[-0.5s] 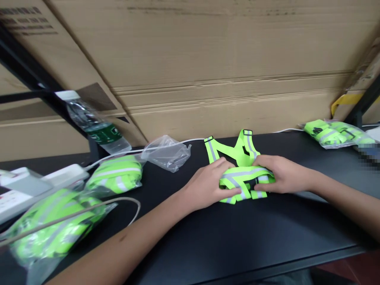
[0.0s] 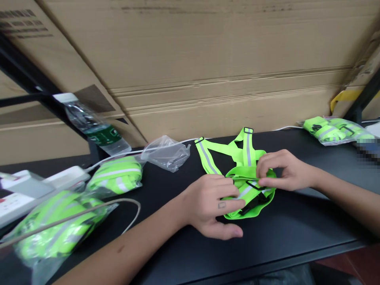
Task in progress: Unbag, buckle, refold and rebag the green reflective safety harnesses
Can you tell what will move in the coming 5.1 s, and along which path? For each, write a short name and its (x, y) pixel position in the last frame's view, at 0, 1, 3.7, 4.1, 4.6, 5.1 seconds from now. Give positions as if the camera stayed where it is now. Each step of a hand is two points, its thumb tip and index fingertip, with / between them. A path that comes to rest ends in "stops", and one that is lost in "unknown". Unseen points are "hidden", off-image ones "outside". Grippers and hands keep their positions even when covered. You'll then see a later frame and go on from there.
green reflective safety harness: (242, 176) (239, 161) (241, 197) stops
left hand: (244, 232)/(246, 211) (228, 186)/(238, 166) (209, 198)/(203, 197) (221, 151)/(211, 145) (230, 151)/(227, 138) (241, 157)/(236, 144)
right hand: (261, 187)/(265, 185) (267, 156)/(259, 141) (300, 175)/(290, 162) (241, 146)/(245, 136) (240, 149)/(239, 139) (240, 137)/(242, 130)

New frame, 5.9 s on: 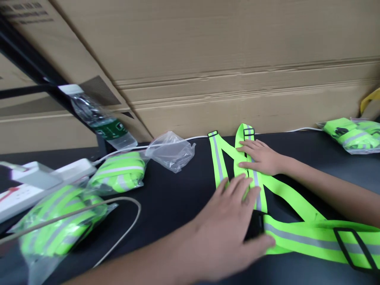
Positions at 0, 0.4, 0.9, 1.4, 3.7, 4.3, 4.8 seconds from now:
green reflective safety harness: (252, 198) (254, 199) (260, 204) (244, 192) stops
left hand: (275, 235)/(261, 190) (278, 267)/(270, 211) (258, 263)/(254, 215) (240, 234)/(233, 215) (200, 186)/(197, 184) (236, 247)/(250, 236) (238, 249)/(246, 231)
right hand: (239, 165)/(235, 150) (241, 162)/(236, 152) (316, 209)/(300, 200) (243, 237)/(242, 216) (296, 151)/(297, 148) (264, 229)/(257, 218) (269, 230)/(261, 221)

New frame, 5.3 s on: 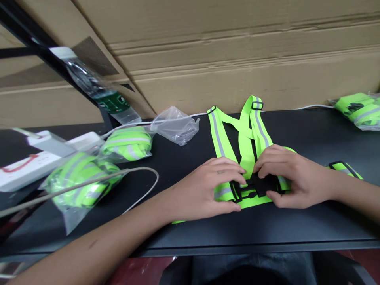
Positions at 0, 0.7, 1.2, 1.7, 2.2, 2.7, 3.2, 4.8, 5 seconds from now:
green reflective safety harness: (247, 160) (247, 161) (245, 164) (247, 160) (251, 160) (257, 164) (259, 169) (262, 174) (263, 174)
left hand: (242, 208)/(246, 188) (242, 209)/(245, 175) (238, 203)/(235, 182) (241, 200)/(243, 185) (227, 203)/(236, 177) (283, 207)/(284, 188) (294, 222)/(290, 193) (262, 233)/(273, 205) (262, 231)/(268, 205)
right hand: (267, 194)/(261, 185) (263, 208)/(250, 172) unknown

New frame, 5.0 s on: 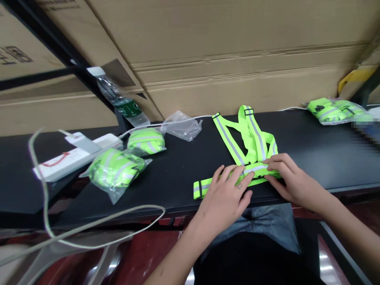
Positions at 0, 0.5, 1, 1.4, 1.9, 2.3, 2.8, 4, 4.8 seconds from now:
green reflective safety harness: (249, 155) (250, 156) (250, 157) (254, 148) (255, 145) (250, 144) (250, 148) (252, 154) (250, 159)
left hand: (250, 190)/(254, 175) (224, 189)/(217, 170) (217, 185)/(207, 172) (263, 157)/(246, 147) (267, 172)/(271, 165) (266, 174)/(269, 170) (268, 189)/(266, 172) (263, 198)/(264, 185) (263, 199)/(261, 187)
right hand: (271, 177)/(263, 169) (269, 179)/(258, 174) (265, 188)/(256, 174) (259, 197)/(253, 175) (260, 201)/(260, 184) (277, 177)/(270, 164) (276, 184)/(265, 176) (267, 181)/(263, 158) (265, 144)/(263, 147)

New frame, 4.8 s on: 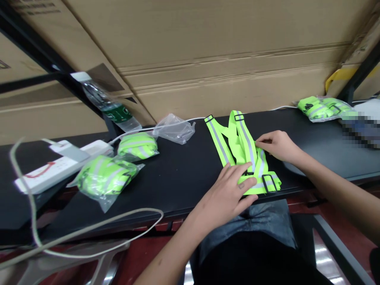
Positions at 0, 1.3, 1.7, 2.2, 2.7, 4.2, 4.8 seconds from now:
green reflective safety harness: (243, 158) (241, 156) (247, 168) (241, 155) (239, 153) (240, 153) (239, 148)
left hand: (256, 197)/(255, 185) (254, 199)/(253, 181) (241, 211)/(255, 199) (235, 166)/(237, 169) (245, 180)/(235, 165) (244, 183)/(245, 164) (241, 168)/(240, 162)
right hand: (257, 143)/(256, 146) (264, 205)/(253, 187) (276, 205)/(265, 200) (252, 168)/(252, 165) (260, 163)/(258, 163) (261, 179)/(252, 171) (259, 166)/(253, 160)

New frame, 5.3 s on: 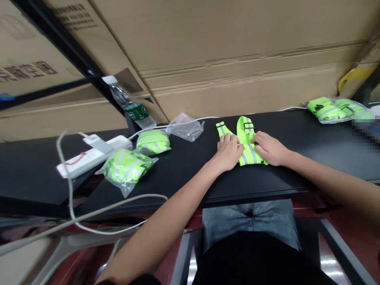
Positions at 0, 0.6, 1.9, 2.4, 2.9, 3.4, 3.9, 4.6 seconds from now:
green reflective safety harness: (245, 146) (243, 144) (241, 141) (240, 141) (240, 142) (241, 136) stops
left hand: (241, 143)/(239, 144) (245, 163)/(236, 152) (239, 155)/(240, 147) (240, 160)/(239, 147) (238, 161)/(239, 151) (236, 138)/(237, 138) (235, 133)/(223, 132) (235, 134)/(233, 135)
right hand: (255, 145)/(256, 148) (264, 168)/(255, 154) (254, 161)/(248, 154) (256, 160)/(252, 151) (254, 165)/(251, 160) (250, 135)/(251, 140) (246, 130)/(249, 127) (244, 131)/(244, 133)

